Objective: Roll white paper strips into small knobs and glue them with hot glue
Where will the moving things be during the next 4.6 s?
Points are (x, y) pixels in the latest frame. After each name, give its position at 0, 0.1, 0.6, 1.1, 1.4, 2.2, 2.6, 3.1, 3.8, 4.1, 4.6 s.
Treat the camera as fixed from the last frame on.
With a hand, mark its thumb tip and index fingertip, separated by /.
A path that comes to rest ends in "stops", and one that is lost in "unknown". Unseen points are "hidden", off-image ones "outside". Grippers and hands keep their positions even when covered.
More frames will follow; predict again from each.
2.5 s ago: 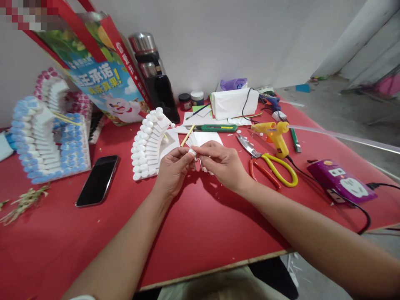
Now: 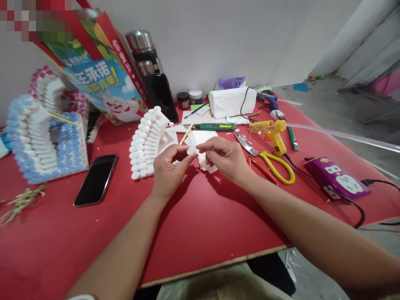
small white paper knob: (192, 151) (192, 151) (192, 154) (192, 152) (193, 152) (191, 151) (193, 151) (190, 147) (204, 154) (206, 155) (210, 157)
scissors with red and yellow handles: (261, 158) (261, 158) (261, 158) (261, 158) (261, 158) (261, 158) (260, 160) (251, 166) (232, 177) (235, 178) (238, 181)
left hand: (195, 155)/(192, 151) (197, 155)/(195, 150) (198, 157)/(196, 154) (196, 155)/(193, 154) (196, 155)/(193, 153) (194, 153)/(193, 150) (195, 153)/(192, 148) (192, 150)/(192, 151) (204, 160)/(201, 157) (208, 162)/(206, 161) (210, 164)/(209, 163)
right hand: (209, 154)/(197, 152) (208, 155)/(196, 152) (209, 157)/(195, 156) (202, 156)/(202, 148) (204, 146)/(210, 151) (257, 154)/(262, 159) (262, 171)/(265, 163) unknown

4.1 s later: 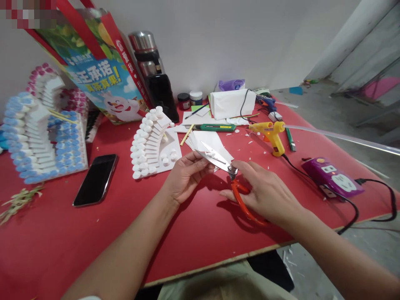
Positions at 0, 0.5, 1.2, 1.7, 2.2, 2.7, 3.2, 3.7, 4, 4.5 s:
scissors with red and yellow handles: (238, 177) (241, 180) (267, 170) (257, 178) (260, 165) (255, 159) (260, 158) stops
left hand: (212, 161)/(209, 160) (213, 163)/(211, 162) (213, 164)/(211, 157) (211, 162)/(214, 155) (204, 152)/(205, 167) (211, 161)/(210, 153) (204, 160)/(198, 132) (208, 161)/(198, 132) (207, 160)/(194, 130) (208, 162)/(199, 133)
right hand: (226, 187)/(232, 173) (233, 188)/(235, 172) (250, 178)/(257, 169) (241, 195)/(248, 169) (243, 168)/(258, 164) (248, 165)/(258, 160) (198, 157)/(204, 157) (206, 158)/(210, 161) (209, 146)/(210, 156) (208, 155)/(210, 157)

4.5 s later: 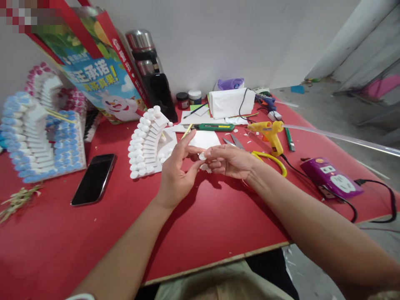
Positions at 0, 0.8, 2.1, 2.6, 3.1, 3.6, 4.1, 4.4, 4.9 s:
left hand: (205, 162)/(195, 133) (202, 160)/(207, 135) (198, 156)/(198, 145) (201, 151)/(201, 145) (201, 151)/(197, 141) (202, 156)/(190, 131) (205, 160)/(196, 133) (205, 159)/(198, 134) (205, 160)/(200, 135)

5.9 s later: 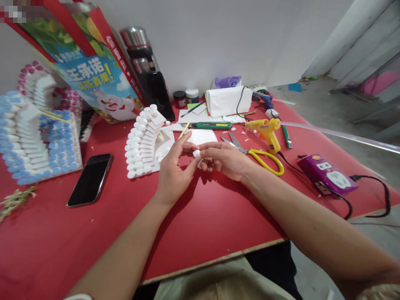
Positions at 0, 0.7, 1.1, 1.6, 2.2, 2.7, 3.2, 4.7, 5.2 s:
left hand: (201, 158)/(192, 132) (194, 151)/(184, 134) (195, 150)/(192, 139) (194, 150)/(193, 138) (202, 157)/(200, 148) (198, 154)/(195, 147) (202, 158)/(202, 150) (195, 152)/(191, 146) (197, 157)/(195, 149)
right hand: (199, 154)/(198, 152) (195, 156)/(192, 146) (195, 159)/(193, 151) (203, 148)/(205, 152) (200, 146)/(203, 164) (200, 139)/(204, 157) (202, 148)/(209, 154) (241, 156)/(243, 156) (249, 168)/(251, 150)

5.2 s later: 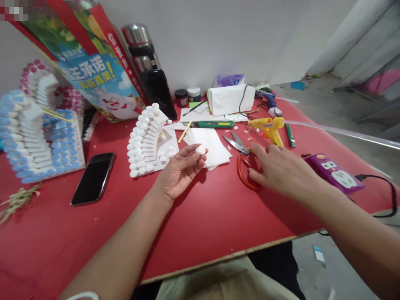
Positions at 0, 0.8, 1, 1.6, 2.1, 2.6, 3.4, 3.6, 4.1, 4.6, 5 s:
small white paper knob: (201, 150) (206, 155) (210, 155) (210, 155) (210, 155) (211, 155) (215, 162) (215, 165) (215, 174) (216, 171) (217, 169)
scissors with red and yellow handles: (251, 157) (250, 169) (241, 174) (239, 176) (238, 175) (238, 176) (241, 176) (241, 177) (243, 181) (245, 182) (247, 183)
left hand: (200, 156)/(198, 148) (206, 159)/(203, 153) (209, 161)/(206, 154) (209, 162)/(207, 154) (208, 162)/(206, 154) (210, 161)/(208, 155) (215, 169)/(212, 160) (216, 170)/(213, 161) (217, 171)/(214, 163) (217, 168)/(216, 164) (217, 167)/(219, 165)
right hand: (252, 167)/(253, 149) (237, 188)/(244, 160) (227, 200)/(234, 165) (226, 190)/(233, 166) (223, 187)/(232, 165) (225, 183)/(233, 168) (226, 191)/(235, 167) (223, 192)/(234, 170) (227, 191)/(238, 172) (231, 190)/(239, 173) (236, 188)/(242, 174)

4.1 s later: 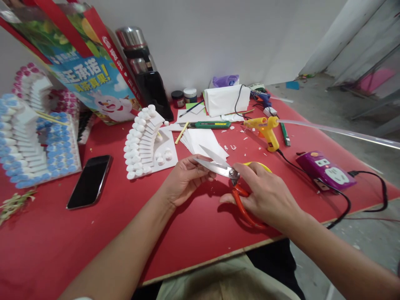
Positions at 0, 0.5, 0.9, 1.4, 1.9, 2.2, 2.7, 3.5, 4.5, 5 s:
small white paper knob: (212, 174) (213, 171) (213, 169) (209, 164) (166, 155) hidden hidden hidden hidden hidden
scissors with red and yellow handles: (239, 180) (241, 181) (243, 182) (251, 161) stops
white tissue sheet: (206, 142) (206, 142) (206, 142) (206, 142) (206, 142) (206, 142) (202, 144) (209, 124) (211, 153) (199, 149)
left hand: (213, 171)/(211, 163) (213, 168)/(212, 164) (214, 167)/(215, 166) (209, 168)/(211, 159) (163, 154)/(162, 152) (168, 162)/(171, 163) (172, 143)/(171, 154) (197, 154)/(197, 148) (191, 151)/(190, 152) (186, 147)/(184, 154)
right hand: (224, 190)/(234, 171) (228, 189)/(236, 173) (232, 187)/(239, 174) (248, 163)/(254, 160) (203, 134)/(208, 136) (209, 145)/(206, 144) (209, 164)/(209, 164) (230, 114)/(227, 116) (221, 107)/(211, 133) (205, 157)/(201, 150)

